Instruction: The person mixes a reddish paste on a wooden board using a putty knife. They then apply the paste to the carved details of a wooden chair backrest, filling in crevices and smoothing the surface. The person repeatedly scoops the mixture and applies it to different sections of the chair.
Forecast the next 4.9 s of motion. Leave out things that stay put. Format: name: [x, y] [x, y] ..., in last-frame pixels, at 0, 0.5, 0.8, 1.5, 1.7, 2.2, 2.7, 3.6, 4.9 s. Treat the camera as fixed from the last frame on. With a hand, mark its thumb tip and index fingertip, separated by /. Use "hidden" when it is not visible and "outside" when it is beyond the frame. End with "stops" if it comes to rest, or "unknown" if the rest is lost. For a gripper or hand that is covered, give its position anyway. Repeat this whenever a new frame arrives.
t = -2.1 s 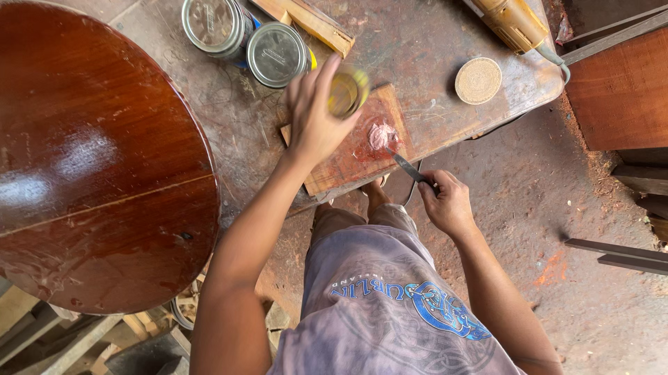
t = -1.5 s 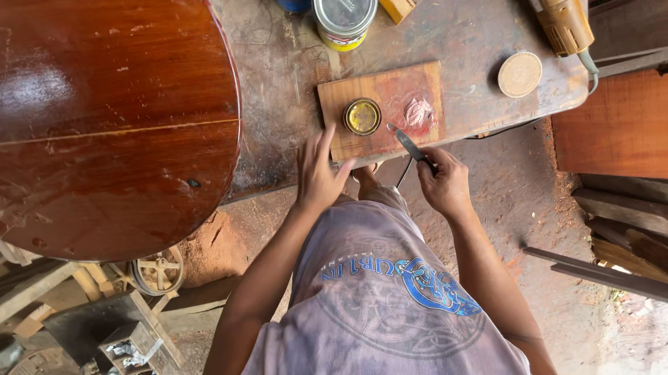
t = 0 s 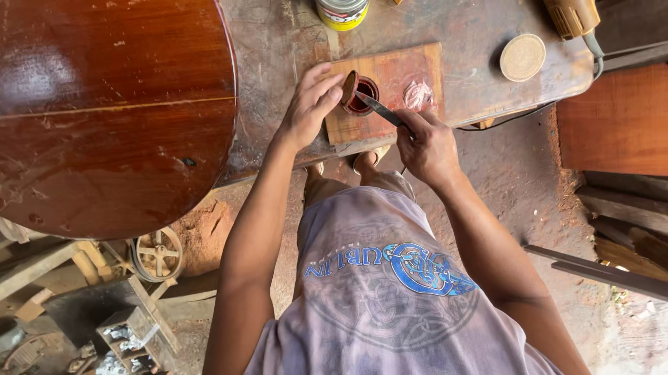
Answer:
small yellow tin can: [361, 97] [361, 97] [361, 97] [361, 97] [361, 97] [361, 97] [361, 97] [363, 96] [430, 25]
small gold tin lid: [349, 89] [348, 81] [347, 75] [345, 73] [344, 74] [345, 74] [358, 79] [366, 94] [431, 23]
dark-handled putty knife: [383, 111] [371, 102] [365, 99] [364, 85] [366, 99] [399, 109] [440, 111] [437, 114] [443, 119]
left hand: [337, 90]/[341, 77] [324, 84]/[342, 79] [316, 68]/[340, 66] [307, 61]/[341, 60] [308, 63]/[342, 61] [310, 62]/[339, 60] [356, 99]/[355, 82] [377, 133]/[370, 92] [416, 42]/outside
right hand: [402, 128]/[396, 114] [398, 120]/[384, 103] [389, 114]/[376, 97] [381, 98]/[382, 99] [385, 99]/[385, 100] [419, 121]/[413, 107] [457, 125]/[447, 116] [453, 135]/[444, 126] [459, 140]/[450, 126]

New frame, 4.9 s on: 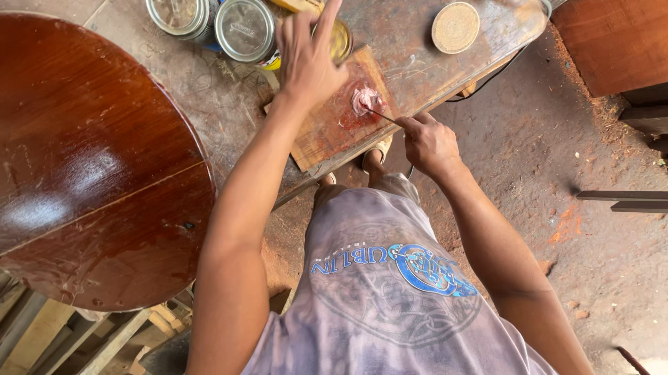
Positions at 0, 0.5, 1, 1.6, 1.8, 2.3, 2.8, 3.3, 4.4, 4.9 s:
small yellow tin can: [336, 42] [350, 18] [343, 9] stops
small gold tin lid: [336, 40] hidden hidden outside stops
dark-handled putty knife: [387, 118] [390, 113] [372, 115] [367, 132] [360, 126] [362, 126] [373, 124] [376, 121] [365, 119] [375, 108]
left hand: [335, 59]/outside [349, 61]/[336, 18] [308, 155]/[272, 108] [307, 150]/[269, 100] [306, 151]/[270, 102] [309, 153]/[270, 102] [309, 146]/[269, 94] [309, 159]/[272, 109] [312, 154]/[274, 104] [307, 150]/[268, 100]
right hand: [410, 133]/[398, 122] [407, 126]/[403, 123] [389, 126]/[380, 123] [382, 142]/[364, 126] [376, 147]/[364, 132] [375, 137]/[366, 130] [383, 130]/[374, 126] [386, 130]/[376, 121] [380, 140]/[374, 134] [391, 127]/[382, 123]

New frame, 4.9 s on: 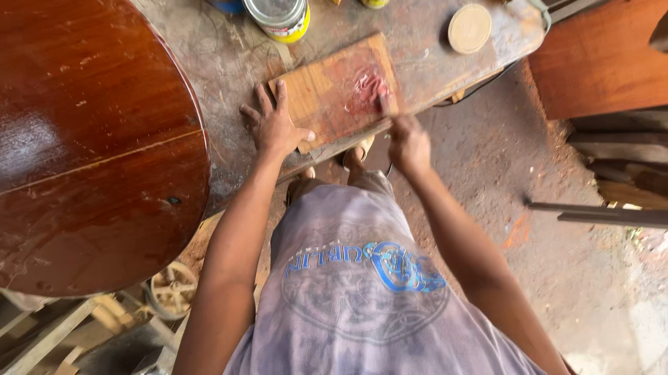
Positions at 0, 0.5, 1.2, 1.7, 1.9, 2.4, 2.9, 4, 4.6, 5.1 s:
dark-handled putty knife: [387, 108] [378, 109] [388, 96] [390, 109] [393, 115] [407, 126] [382, 129] [387, 119] [387, 104] [404, 98]
left hand: [312, 140]/[281, 84] [314, 155]/[282, 101] [314, 145]/[283, 90] [314, 154]/[285, 98] [313, 152]/[285, 97] [312, 152]/[284, 95] [314, 143]/[285, 85] [315, 142]/[285, 83] [313, 150]/[284, 94] [313, 146]/[282, 92]
right hand: [400, 128]/[392, 124] [398, 129]/[386, 118] [407, 119]/[394, 102] [407, 130]/[396, 114] [408, 128]/[398, 117] [418, 137]/[412, 132] [392, 138]/[389, 130] [401, 128]/[394, 119] [406, 128]/[391, 109] [413, 108]/[403, 99]

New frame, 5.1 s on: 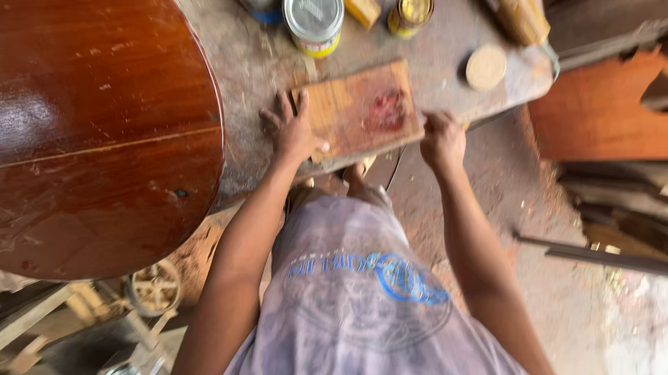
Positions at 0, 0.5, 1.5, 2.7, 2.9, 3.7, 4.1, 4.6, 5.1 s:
dark-handled putty knife: [422, 112] [423, 120] [421, 130] [398, 125] [413, 121] [428, 131] [417, 169] [423, 174] [427, 177]
rectangular wooden mixing board: [356, 111] [356, 111] [356, 111] [356, 111] [356, 111] [356, 111] [363, 113] [397, 133] [403, 125]
left hand: [326, 150]/[303, 94] [326, 150]/[305, 93] [327, 150]/[305, 91] [328, 153]/[306, 96] [327, 149]/[305, 90] [326, 151]/[304, 92] [327, 151]/[309, 98] [353, 169]/[337, 118] [356, 164]/[338, 111]
right hand: [429, 123]/[421, 113] [424, 129]/[418, 117] [430, 141]/[428, 132] [415, 143]/[406, 132] [426, 140]/[421, 129] [432, 149]/[433, 135] [415, 188]/[422, 178] [414, 189]/[429, 175] [426, 197]/[428, 184]

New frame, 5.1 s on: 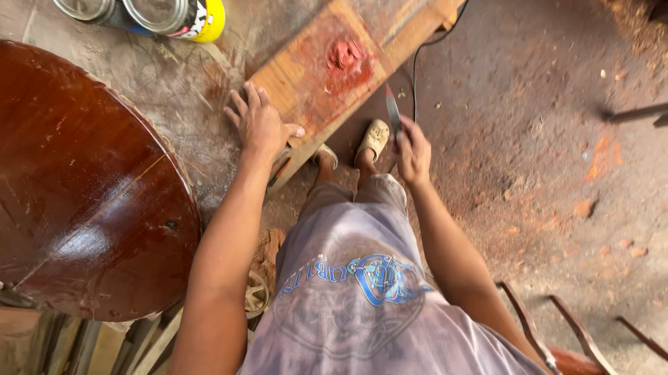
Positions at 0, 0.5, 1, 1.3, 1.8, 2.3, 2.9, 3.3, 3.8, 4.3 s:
dark-handled putty knife: [394, 112] [396, 118] [387, 127] [378, 120] [386, 136] [381, 141] [405, 108] [389, 129] [390, 92] [362, 102]
rectangular wooden mixing board: [317, 73] [316, 78] [322, 80] [322, 83] [322, 77] [318, 78] [316, 88] [317, 88] [311, 90] [306, 93]
right hand: [401, 136]/[398, 121] [401, 135]/[403, 118] [395, 149]/[396, 128] [391, 150]/[386, 122] [387, 164]/[385, 143] [380, 168]/[383, 141] [423, 123]/[417, 110] [399, 142]/[391, 129] [409, 97]/[402, 89] [378, 107]/[371, 96]

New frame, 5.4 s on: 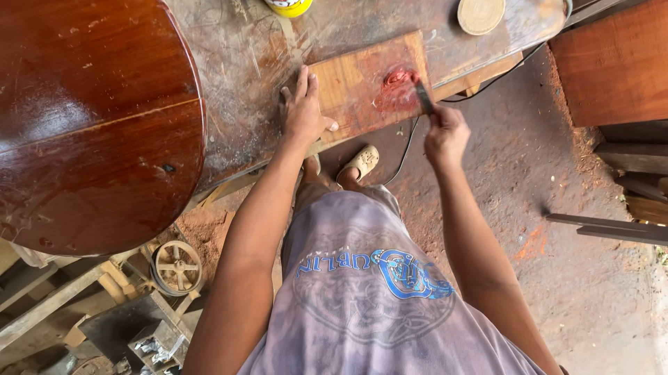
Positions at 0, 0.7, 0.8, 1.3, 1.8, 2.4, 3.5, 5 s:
dark-handled putty knife: [424, 98] [415, 108] [423, 104] [433, 101] [440, 74] [417, 55] [382, 139] outside
rectangular wooden mixing board: [365, 86] [358, 83] [351, 86] [348, 93] [345, 87] [345, 87] [320, 126] outside
left hand: [334, 128]/[311, 73] [337, 122]/[310, 67] [335, 126]/[308, 74] [334, 128]/[307, 77] [315, 205]/[305, 204] [338, 226]/[337, 225] [248, 123]/[249, 119] outside
right hand: [431, 117]/[428, 113] [435, 120]/[430, 110] [428, 126]/[426, 118] [447, 125]/[444, 107] [436, 96]/[439, 83] [428, 76]/[425, 71] [356, 151]/[357, 145] outside

